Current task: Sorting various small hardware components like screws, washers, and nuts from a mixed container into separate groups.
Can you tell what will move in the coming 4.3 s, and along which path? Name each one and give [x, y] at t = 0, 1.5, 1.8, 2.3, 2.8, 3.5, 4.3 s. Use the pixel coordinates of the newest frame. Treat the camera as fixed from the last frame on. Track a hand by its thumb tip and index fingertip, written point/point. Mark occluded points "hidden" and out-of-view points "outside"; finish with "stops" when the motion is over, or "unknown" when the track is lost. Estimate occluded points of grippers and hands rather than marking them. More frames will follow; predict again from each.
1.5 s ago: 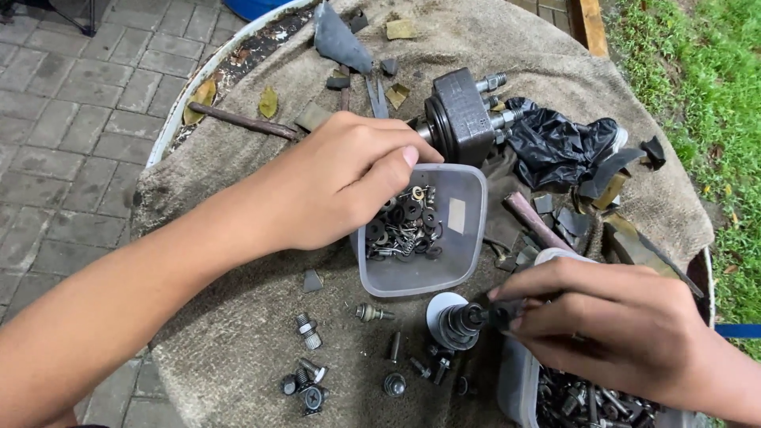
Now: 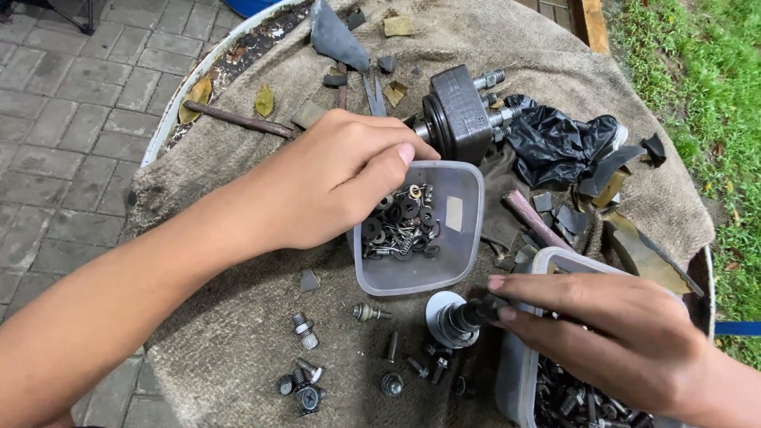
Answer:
dark flat washer: [489, 309] [468, 308] [463, 312] [465, 315] [462, 314] hidden hidden
right hand: [526, 341]/[508, 319] [498, 335]/[472, 314] [492, 334]/[480, 321] [494, 337]/[473, 321] [482, 328]/[472, 310] [457, 394]/[464, 306] outside/[469, 319]

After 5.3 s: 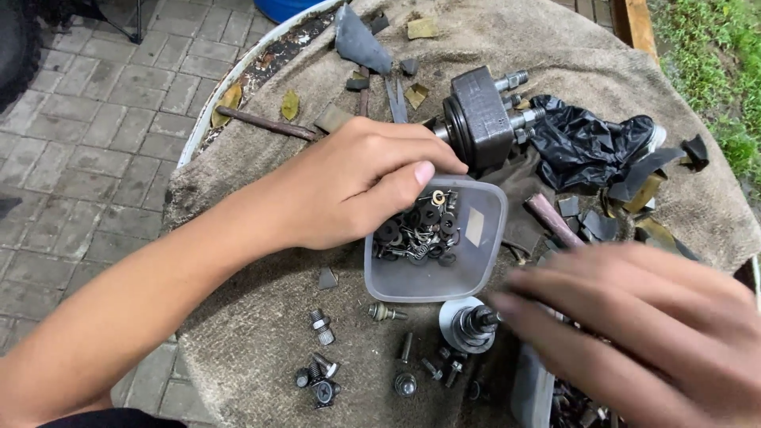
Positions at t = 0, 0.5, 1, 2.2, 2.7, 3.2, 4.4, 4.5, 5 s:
small silver washer: hidden hidden hidden hidden [465, 232] [470, 292] hidden hidden hidden
dark gray washer: hidden hidden hidden hidden hidden hidden [484, 290] [485, 291] [476, 308]
left hand: [429, 167]/[460, 171] [424, 164]/[445, 173] [422, 163]/[445, 172] [423, 156]/[452, 169] [417, 155]/[447, 176] [417, 157]/[449, 174] [413, 164]/[445, 170] stops
right hand: [502, 369]/[485, 324] [449, 240]/[436, 245] [462, 217]/[433, 226] [417, 259]/[443, 258] [463, 239]/[465, 245] [492, 314]/[470, 288] [490, 314]/[514, 311] [496, 323]/[515, 318] [507, 331]/[488, 313]

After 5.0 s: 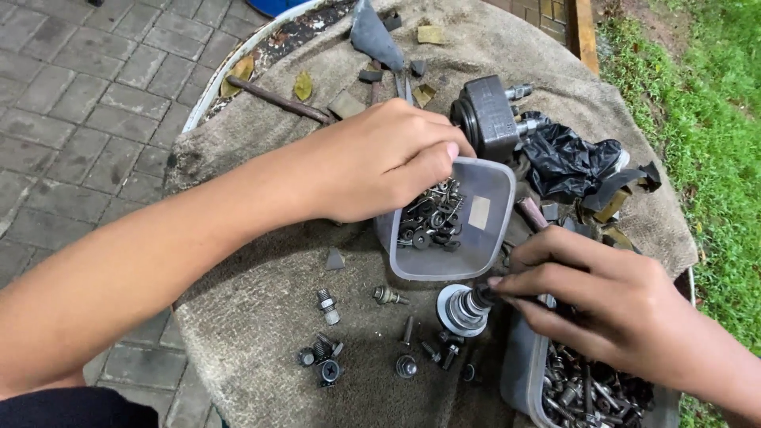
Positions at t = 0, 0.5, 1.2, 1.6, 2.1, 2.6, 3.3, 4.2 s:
small clear plastic tub of washers: [449, 219] [451, 224] [453, 225] [456, 225] [462, 227] [464, 222] [467, 206] [460, 205]
gray metal washer: hidden hidden hidden hidden hidden hidden [455, 196] [475, 287]
left hand: [454, 149]/[468, 161] [462, 155]/[473, 164] [467, 153]/[479, 165] [469, 159]/[484, 164] [484, 142]/[483, 169] [491, 137]/[488, 166] [490, 116]/[447, 183] [483, 128]/[434, 182]
right hand: [517, 312]/[499, 297] [513, 316]/[496, 292] [485, 336]/[463, 295] [465, 399]/[452, 304] [451, 246]/[443, 251] [460, 214]/[449, 216] [457, 208]/[439, 188] [487, 289]/[458, 279]

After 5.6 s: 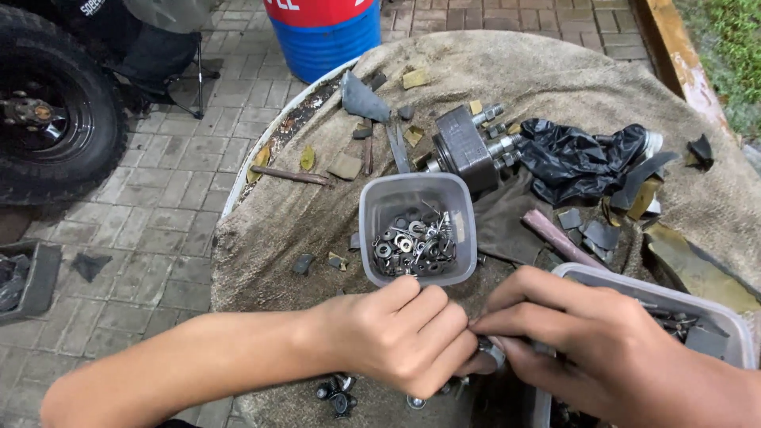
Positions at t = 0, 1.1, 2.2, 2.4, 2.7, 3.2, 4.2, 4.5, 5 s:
bolt stacked with washers: [483, 353] [480, 343] [474, 361] [473, 362] [464, 360] [468, 356] [493, 362] [496, 363] [502, 364]
left hand: [498, 364]/[434, 346] [503, 360]/[437, 344] [493, 389]/[446, 349] [490, 388]/[445, 353] [493, 378]/[442, 352] [498, 388]/[447, 341] [461, 384]/[495, 383] [493, 360]/[495, 354] [500, 359]/[498, 350]
right hand: [503, 346]/[475, 337] [510, 358]/[487, 344] [482, 386]/[498, 383] [480, 386]/[504, 387] [476, 362]/[502, 372] [493, 354]/[504, 361] [420, 228]/[416, 231] [470, 285]/[456, 263] [539, 385]/[519, 361]

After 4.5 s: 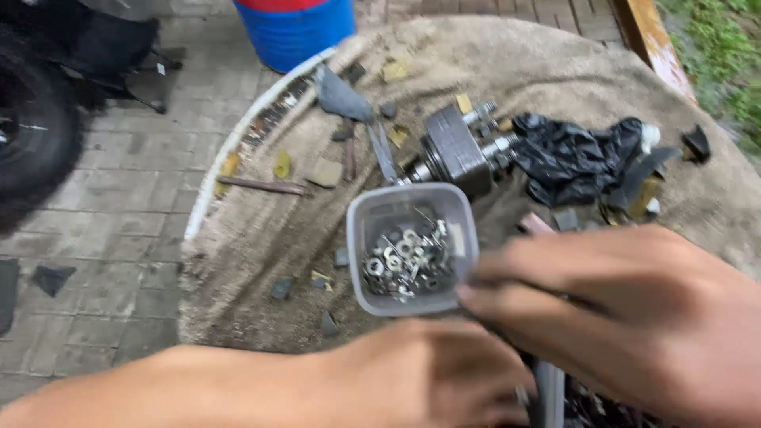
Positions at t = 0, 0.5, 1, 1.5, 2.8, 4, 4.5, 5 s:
bolt stacked with washers: [501, 377] [513, 385] [495, 379] [506, 397] [512, 385] [492, 395] [494, 381] [496, 368]
left hand: [519, 416]/[515, 397] [522, 405]/[515, 387] [504, 412]/[538, 342] outside/[538, 390] [519, 420]/[543, 381] [498, 419]/[527, 394] [497, 413]/[526, 406] [515, 393]/[514, 393]
right hand: [487, 325]/[466, 297] outside/[542, 404] outside/[517, 381] [419, 254]/[405, 245] [504, 375]/[517, 362] [427, 264]/[430, 260] [431, 258]/[415, 249] [455, 276]/[445, 264]

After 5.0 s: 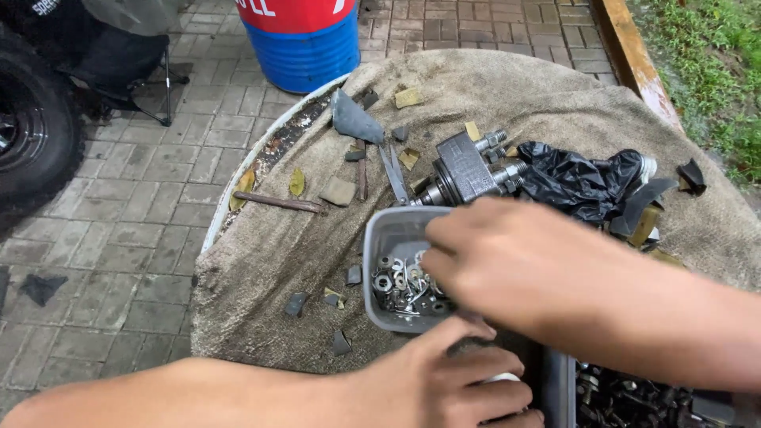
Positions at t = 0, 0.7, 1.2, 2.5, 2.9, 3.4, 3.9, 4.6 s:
small clear plastic tub of washers: [423, 269] [423, 269] [423, 269] [425, 307] [423, 306] [435, 304] [434, 300] [432, 295]
gray flat steel washer: hidden hidden hidden hidden hidden [548, 351] [544, 393] [538, 373]
left hand: [525, 412]/[523, 413] [527, 424]/[509, 387] [527, 415]/[509, 382] [408, 229]/[441, 246] [406, 231]/[440, 245] [417, 233]/[450, 242] [421, 227]/[449, 243] [422, 223]/[445, 242]
right hand: [464, 296]/[454, 284] [555, 413]/[529, 411] outside/[522, 412] [465, 289]/[448, 285] [464, 303]/[454, 293] [560, 355]/[565, 370] [543, 394]/[574, 403] [544, 389]/[539, 382]

